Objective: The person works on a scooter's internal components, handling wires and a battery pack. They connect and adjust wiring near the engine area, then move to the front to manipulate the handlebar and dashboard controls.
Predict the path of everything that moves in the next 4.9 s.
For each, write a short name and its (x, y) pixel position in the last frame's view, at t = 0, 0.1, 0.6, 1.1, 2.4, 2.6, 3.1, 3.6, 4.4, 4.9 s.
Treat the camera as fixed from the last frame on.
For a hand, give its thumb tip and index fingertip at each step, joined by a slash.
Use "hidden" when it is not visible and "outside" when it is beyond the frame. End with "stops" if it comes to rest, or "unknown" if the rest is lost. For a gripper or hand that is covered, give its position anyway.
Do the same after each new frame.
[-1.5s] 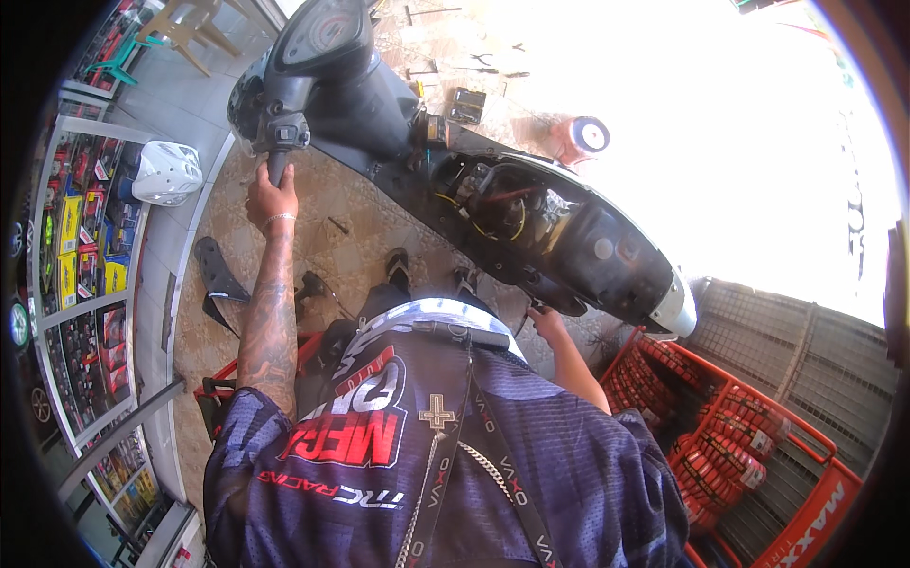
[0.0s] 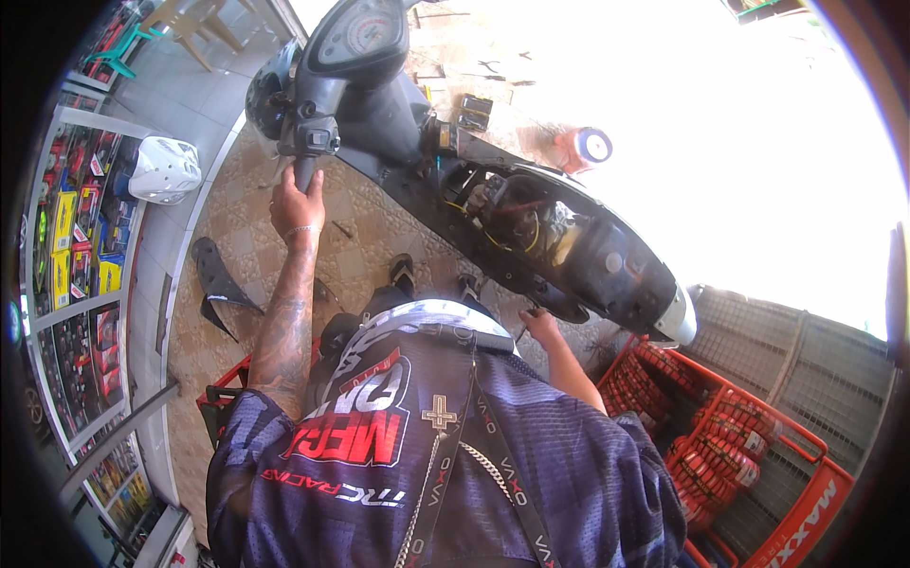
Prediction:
thin black-handled screwdriver: (528, 325) (527, 325) (528, 326) (527, 330) (530, 323) (530, 325) (529, 326) (531, 321) (527, 319) (508, 306)
right hand: (520, 313)/(530, 314) (521, 312)/(530, 314) (522, 312)/(531, 314) (522, 315)/(529, 316) (523, 307)/(532, 311) (523, 307)/(531, 312) (521, 308)/(530, 311) (521, 303)/(529, 305) (516, 299)/(525, 301) (492, 302)/(500, 306)

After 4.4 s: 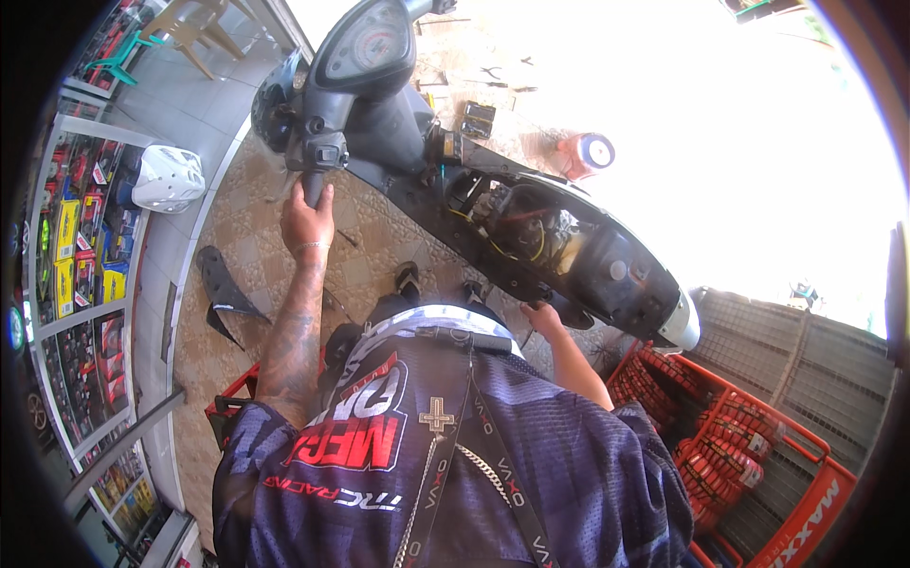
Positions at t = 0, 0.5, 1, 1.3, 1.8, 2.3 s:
thin black-handled screwdriver: (533, 327) (514, 314) (510, 327) (515, 317) (516, 277) (510, 236)
right hand: (522, 307)/(531, 308) (499, 311)/(507, 315) (496, 323)/(502, 329) (499, 314)/(506, 316) (511, 274)/(524, 274) (504, 237)/(514, 238)

